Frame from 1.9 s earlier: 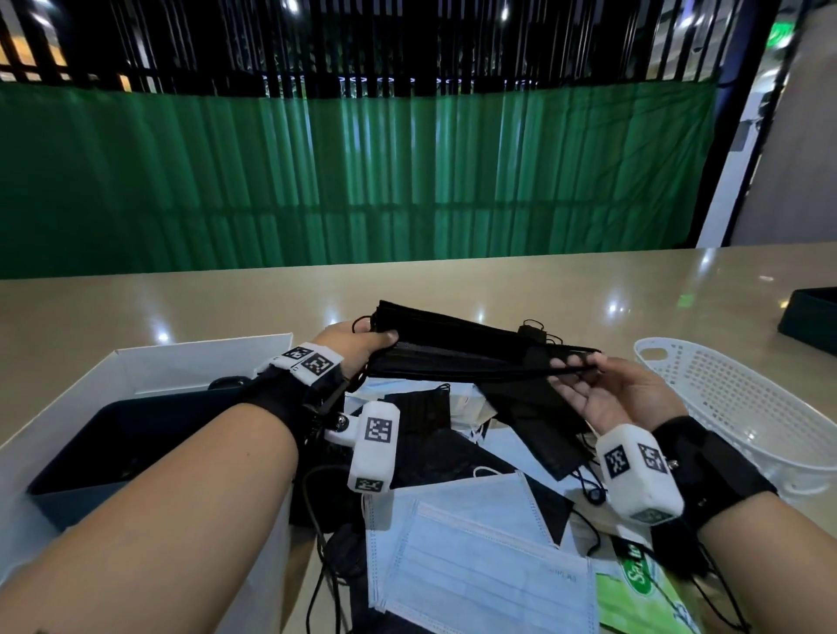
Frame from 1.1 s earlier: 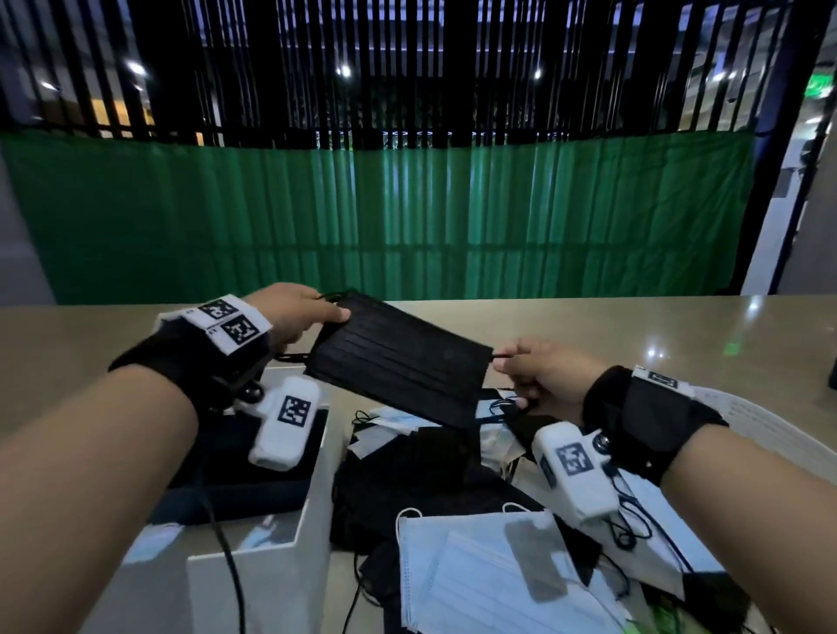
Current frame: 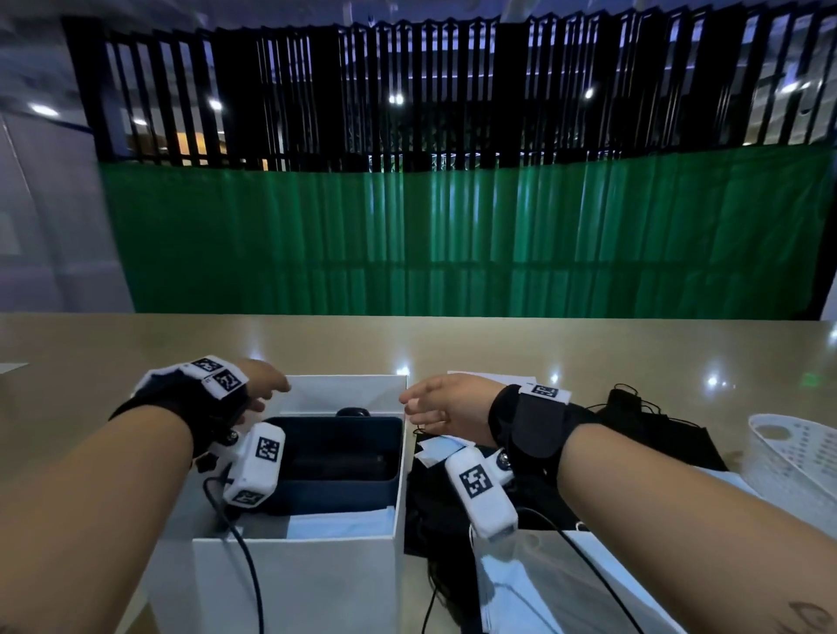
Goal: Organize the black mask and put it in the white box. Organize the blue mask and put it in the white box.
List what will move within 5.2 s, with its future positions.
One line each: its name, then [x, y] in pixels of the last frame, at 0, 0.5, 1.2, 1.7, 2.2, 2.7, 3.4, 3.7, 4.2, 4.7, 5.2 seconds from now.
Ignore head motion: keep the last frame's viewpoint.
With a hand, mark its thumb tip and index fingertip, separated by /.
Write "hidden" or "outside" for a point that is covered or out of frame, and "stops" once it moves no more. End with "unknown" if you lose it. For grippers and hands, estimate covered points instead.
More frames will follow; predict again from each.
stack of blue masks: [549, 588] [549, 588] [549, 588] [612, 628] [576, 439] [536, 434] [544, 432] [541, 428] [529, 421] [527, 410] [542, 408]
blue face mask: hidden hidden [751, 526] [751, 526] [751, 526] [741, 532] [742, 514] [759, 436] [648, 456] [588, 432] [603, 418]
left hand: [286, 387]/[278, 393] [470, 366]/[477, 368] [583, 610]/[560, 519] [577, 594]/[589, 556] [560, 433]/[550, 417] [536, 431]/[526, 385] [541, 425]/[537, 382] [533, 420]/[534, 390] [527, 412]/[530, 383] [545, 407]/[539, 371] [532, 403]/[543, 372]
right hand: [411, 409]/[403, 406] [571, 448]/[559, 447] [729, 509]/[729, 517] [724, 513]/[733, 501] [739, 527]/[768, 528] [733, 540]/[782, 556] [731, 501]/[736, 502] [751, 431]/[740, 422] [651, 423]/[629, 416] [601, 386]/[574, 383] [632, 379]/[601, 380]

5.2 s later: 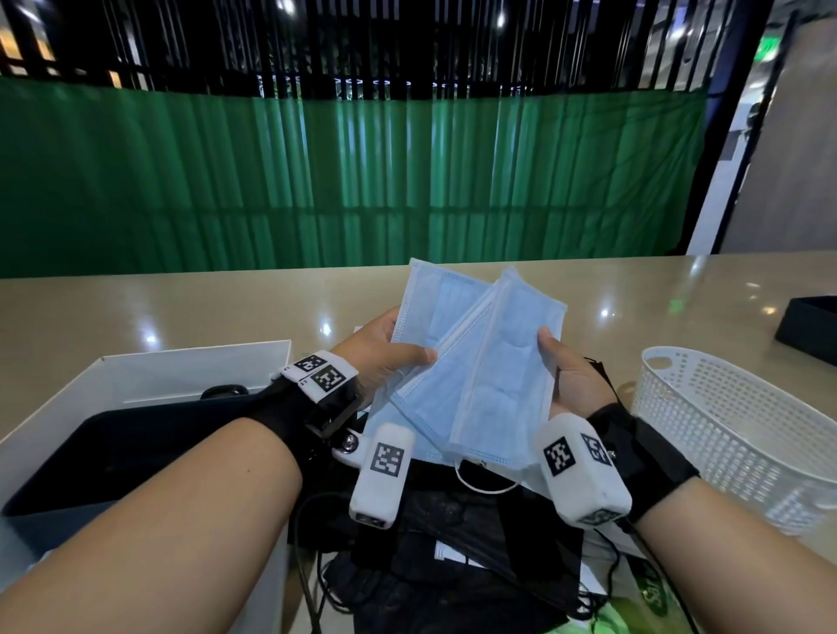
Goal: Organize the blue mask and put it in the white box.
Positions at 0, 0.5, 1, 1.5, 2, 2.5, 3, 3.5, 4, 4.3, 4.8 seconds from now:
stack of blue masks: [445, 366] [431, 387] [473, 374] [462, 383] [470, 409] [473, 426] [470, 413] [462, 414] [441, 352] stops
blue face mask: [507, 373] [545, 327] hidden hidden hidden hidden hidden hidden hidden hidden hidden
left hand: [431, 363]/[442, 326] [423, 334]/[443, 331] [436, 313]/[463, 316] [463, 387]/[468, 351] [479, 411]/[483, 374] [486, 424]/[487, 393] [472, 428]/[446, 338] [473, 450]/[469, 420] [439, 360]/[432, 351] [447, 358]/[439, 349] [443, 362]/[438, 347]
right hand: [537, 327]/[506, 329] [565, 279]/[548, 275] [495, 323]/[485, 315] [470, 331]/[497, 311] [488, 328]/[489, 318] [472, 358]/[469, 337] [480, 368]/[505, 312] [452, 442]/[463, 395] [541, 467]/[535, 430] [561, 502]/[562, 428] [526, 479]/[511, 454]

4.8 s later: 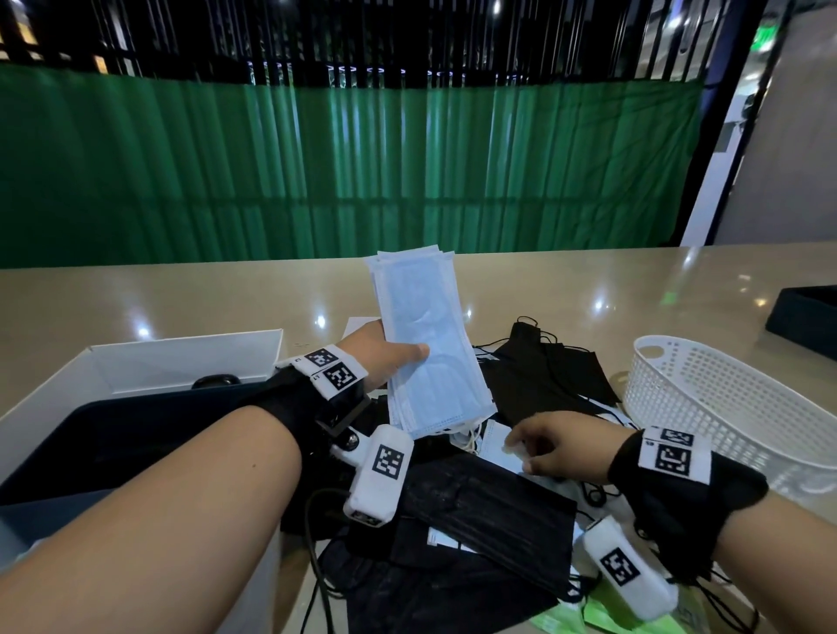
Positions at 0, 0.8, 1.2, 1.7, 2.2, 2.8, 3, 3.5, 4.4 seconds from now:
stack of blue masks: [429, 342] [429, 348] [428, 350] [439, 367] [444, 366] [448, 374] [432, 357] [449, 392] [449, 400]
blue face mask: [513, 455] [518, 464] [548, 414] [527, 345] [450, 353] hidden hidden hidden hidden
left hand: [435, 349]/[430, 335] [418, 318]/[410, 331] [410, 320]/[400, 333] [448, 320]/[428, 332] [420, 312]/[410, 344] [440, 362]/[447, 345] [424, 350]/[426, 335] [468, 382]/[464, 363] [469, 397]/[471, 369]
right hand: [518, 466]/[503, 441] [521, 477]/[524, 452] [542, 374]/[536, 367] [534, 303]/[529, 286] [460, 320]/[475, 301] [457, 336]/[469, 314] [496, 336]/[499, 325] [487, 327]/[461, 351] [472, 352]/[453, 298]

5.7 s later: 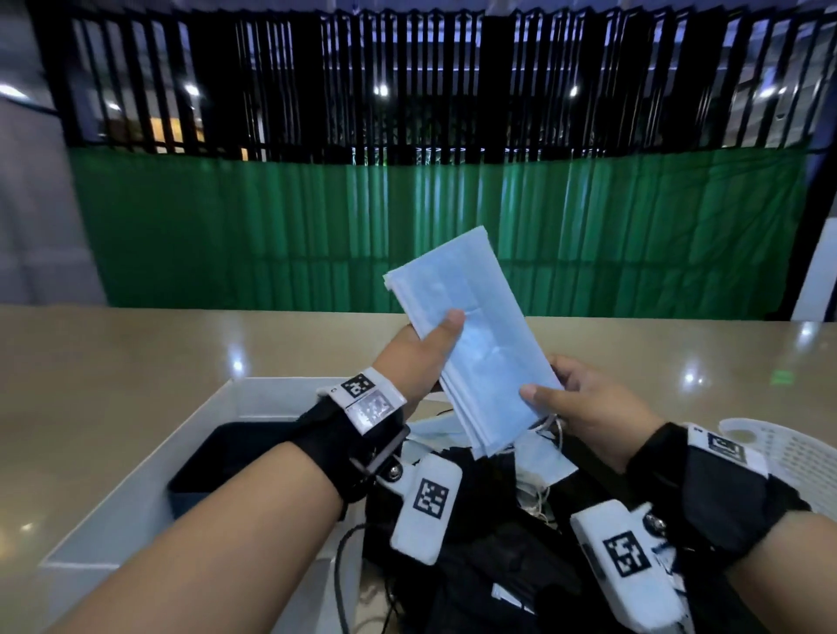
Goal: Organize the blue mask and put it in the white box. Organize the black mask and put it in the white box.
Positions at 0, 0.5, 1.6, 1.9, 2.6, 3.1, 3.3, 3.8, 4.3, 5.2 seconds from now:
stack of blue masks: [473, 340] [341, 395] [242, 480] [254, 489] [244, 510] [268, 531] [182, 536] stops
black face mask: [554, 576] [554, 576] [554, 576] [554, 576] [554, 576] [554, 576] [554, 576] [554, 576] [554, 576] [559, 546]
left hand: [476, 299]/[475, 327] [286, 351]/[293, 343] [173, 451]/[190, 433] [208, 480]/[217, 453] [180, 521]/[196, 494] [212, 512]/[212, 493] [266, 411]/[269, 403] [484, 404]/[478, 406] [466, 453]/[448, 456] [453, 480]/[461, 460]
right hand: [511, 396]/[505, 373] [407, 395]/[407, 388] [337, 484]/[312, 463] [338, 486]/[313, 455] [337, 486]/[313, 451] [336, 485]/[310, 451] [329, 487]/[311, 449] [539, 493]/[532, 480] [573, 541]/[573, 535] [566, 515]/[583, 509]

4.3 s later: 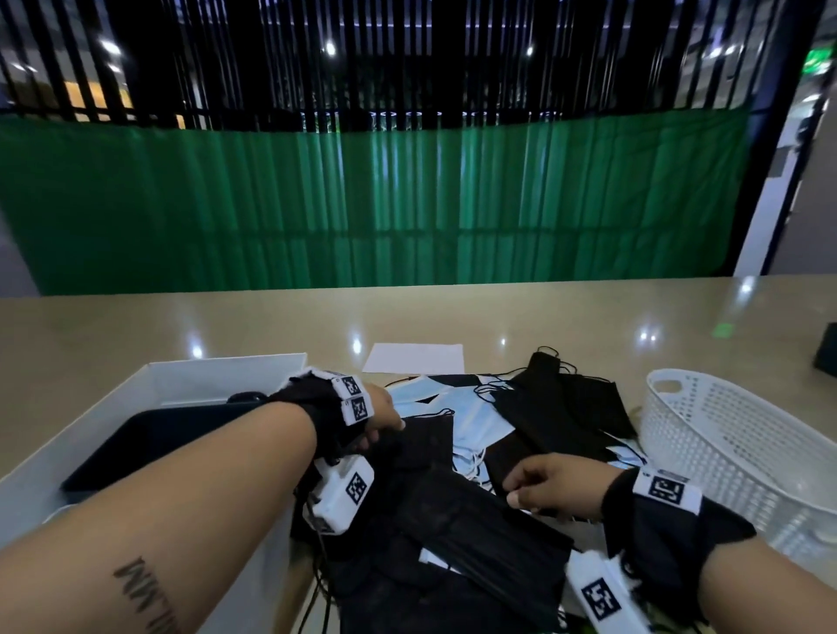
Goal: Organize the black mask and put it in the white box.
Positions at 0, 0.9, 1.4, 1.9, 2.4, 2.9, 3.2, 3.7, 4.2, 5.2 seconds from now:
stack of black masks: [418, 447] [420, 441] [433, 413] [434, 385] [445, 405] [450, 399] [451, 406] [431, 392] stops
black face mask: [487, 539] [485, 512] [516, 423] [507, 363] [461, 401] hidden hidden hidden hidden hidden
left hand: [402, 424]/[386, 429] [391, 452]/[396, 431] [411, 411]/[410, 417] [412, 352]/[427, 368] [416, 344]/[431, 373] [418, 341]/[430, 369] [442, 397]/[446, 393] [413, 375]/[417, 363] [414, 378]/[416, 365] [412, 378]/[413, 358]
right hand: [503, 501]/[504, 495] [499, 476]/[513, 469] [542, 411]/[523, 401] [527, 357]/[502, 337] [480, 384]/[475, 367] [463, 383]/[443, 373] [452, 386]/[451, 380] [533, 433]/[537, 416] [549, 453]/[563, 436] [551, 383]/[543, 388]

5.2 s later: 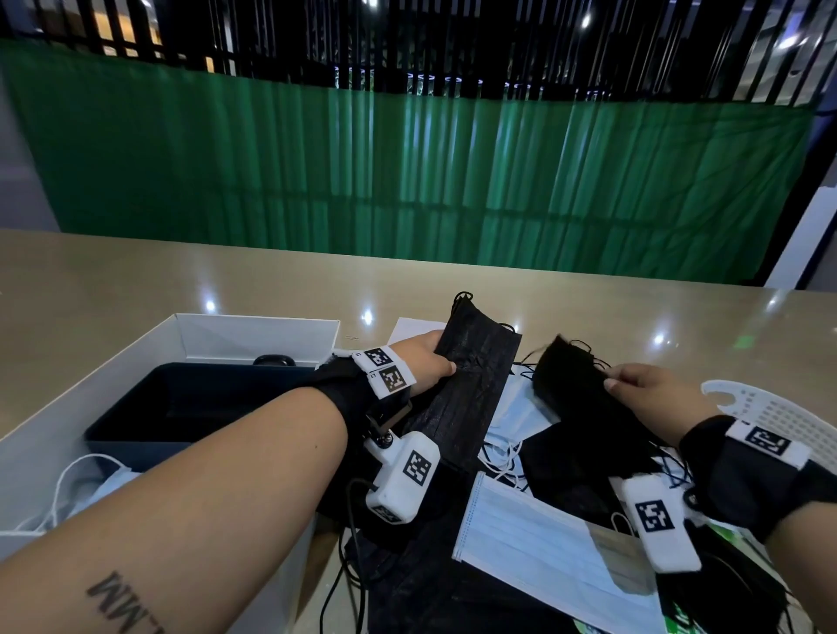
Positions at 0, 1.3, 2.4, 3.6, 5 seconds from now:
stack of black masks: [468, 382] [455, 385] [476, 406] [491, 379] [558, 367]
black face mask: [588, 403] [585, 385] hidden hidden hidden
left hand: [456, 359]/[456, 338] [440, 360]/[431, 299] [497, 379]/[487, 307] [456, 319]/[450, 279] [445, 297]/[471, 303]
right hand: [603, 382]/[593, 385] [579, 358]/[580, 370] [486, 378]/[497, 351] [526, 418]/[531, 419] [664, 395]/[682, 387]

